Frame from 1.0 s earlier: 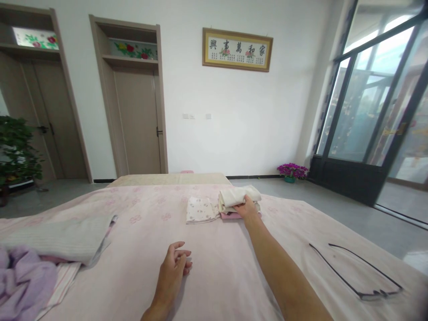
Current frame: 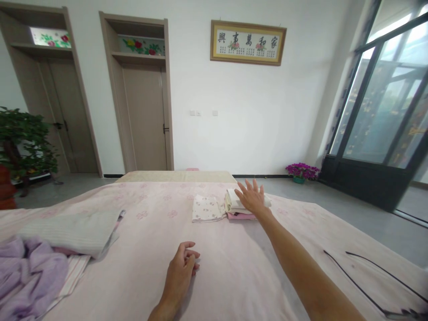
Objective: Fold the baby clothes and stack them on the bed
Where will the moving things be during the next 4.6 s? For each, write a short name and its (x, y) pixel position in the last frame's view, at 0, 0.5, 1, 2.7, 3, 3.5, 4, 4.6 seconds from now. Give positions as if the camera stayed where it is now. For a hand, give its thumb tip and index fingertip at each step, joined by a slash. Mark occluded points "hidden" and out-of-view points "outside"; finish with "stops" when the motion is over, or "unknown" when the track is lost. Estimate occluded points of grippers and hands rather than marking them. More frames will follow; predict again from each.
lilac long-sleeved baby shirt: (30, 272) (30, 272) (30, 272) outside hidden outside outside outside
left hand: (195, 254)/(194, 246) (194, 255)/(195, 248) (193, 262)/(196, 256) outside outside/(126, 270) (132, 297)/(140, 262) (116, 247)/(119, 243) (139, 281)/(147, 267)
right hand: (236, 191)/(238, 184) (236, 199)/(236, 192) (215, 287)/(211, 266) (220, 286)/(216, 266) (225, 282)/(220, 263) (220, 308)/(214, 292) (255, 274)/(244, 270) (230, 286)/(223, 279)

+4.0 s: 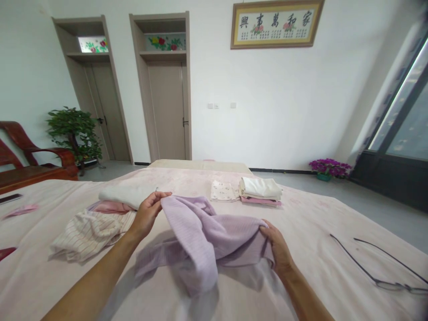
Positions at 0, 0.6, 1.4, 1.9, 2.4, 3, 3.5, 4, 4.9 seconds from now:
lilac long-sleeved baby shirt: (204, 239) (198, 264) (220, 268) (237, 269) (224, 252) (207, 251) (224, 220) (221, 239) (219, 254)
left hand: (167, 201)/(167, 201) (180, 223)/(183, 219) (208, 223)/(211, 222) (224, 250)/(223, 257) (188, 198)/(187, 197) (173, 183)/(171, 180) unknown
right hand: (260, 229)/(252, 228) (241, 236)/(236, 234) (242, 235)/(235, 231) (256, 234)/(244, 223) (268, 236)/(254, 216) (242, 244)/(244, 241) (302, 174)/(301, 174) (296, 167)/(293, 169) (270, 246)/(268, 234)

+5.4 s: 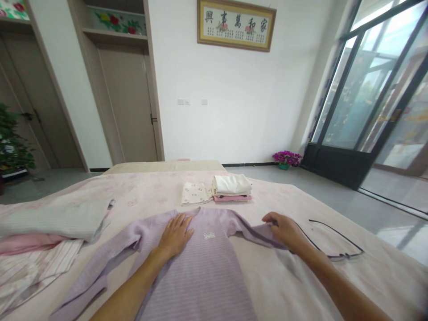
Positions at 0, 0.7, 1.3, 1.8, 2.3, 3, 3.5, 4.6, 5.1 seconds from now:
lilac long-sleeved baby shirt: (194, 266) (195, 265) (198, 264) (196, 261) (190, 258) (189, 260) (186, 265) stops
white striped baby garment: (32, 272) (32, 272) (32, 272) (32, 272) (32, 272) (32, 272) (32, 272) outside outside
pink baby garment: (28, 243) (28, 243) (28, 243) (28, 243) (28, 243) (28, 243) (28, 243) (19, 241) (3, 240)
light grey baby garment: (60, 220) (60, 220) (60, 220) (60, 220) (60, 220) (60, 220) (60, 220) (58, 217) (56, 213)
right hand: (276, 228)/(264, 222) (288, 218)/(283, 213) (302, 231)/(291, 222) (242, 229)/(238, 219) (214, 205)/(214, 207) (205, 216)/(207, 207) (204, 221)/(206, 211) stops

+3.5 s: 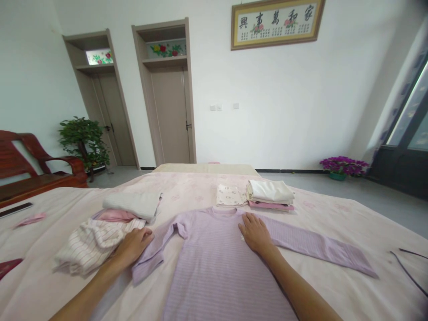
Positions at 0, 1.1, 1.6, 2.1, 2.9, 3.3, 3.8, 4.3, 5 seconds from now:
white striped baby garment: (94, 243) (84, 241) (74, 244) stops
pink baby garment: (116, 216) (114, 215) (106, 212) stops
left hand: (150, 235)/(150, 235) (139, 228)/(150, 221) (139, 224)/(140, 225) (133, 214)/(131, 216) (124, 233)/(134, 231) (119, 232)/(130, 231) (191, 229)/(189, 218) (148, 225)/(146, 219) (212, 220)/(209, 210)
right hand: (241, 225)/(243, 216) (242, 224)/(243, 216) (243, 224)/(243, 216) (243, 224)/(242, 216) (243, 224)/(242, 216) (243, 224)/(242, 216) (243, 224)/(242, 216) (243, 224)/(243, 217) (273, 231)/(270, 219)

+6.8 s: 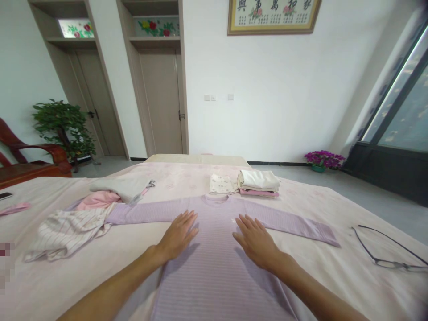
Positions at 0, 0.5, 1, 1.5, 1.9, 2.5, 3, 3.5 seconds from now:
lilac long-sleeved baby shirt: (217, 256) (217, 256) (215, 250) (212, 249) (213, 248) (216, 250) (229, 250) (230, 252)
left hand: (197, 231)/(198, 217) (174, 221)/(178, 213) (118, 210)/(116, 207) (156, 200)/(154, 202) (195, 212)/(197, 215) (162, 295)/(158, 292) (193, 282)/(193, 279) (206, 241)/(206, 228)
right hand: (236, 235)/(235, 221) (237, 218)/(239, 208) (237, 218)/(239, 208) (238, 216)/(238, 208) (189, 229)/(190, 213) (216, 179)/(215, 182) (234, 165)/(235, 168) (244, 178)/(246, 181)

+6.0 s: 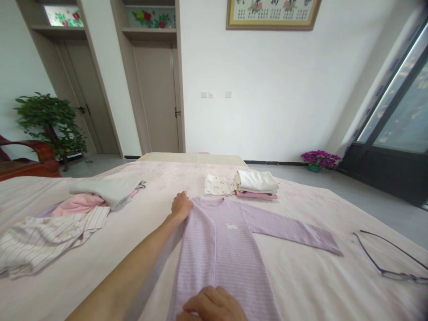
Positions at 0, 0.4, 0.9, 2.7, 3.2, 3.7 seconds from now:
lilac long-sleeved baby shirt: (221, 254) (223, 257) (226, 256) (223, 274) (212, 278) (212, 274)
left hand: (190, 200)/(187, 193) (212, 226)/(206, 211) (215, 295)/(217, 257) (210, 196)/(209, 191) (196, 187)/(197, 183) (193, 191)/(192, 187)
right hand: (183, 318)/(187, 309) outside/(176, 320) unknown

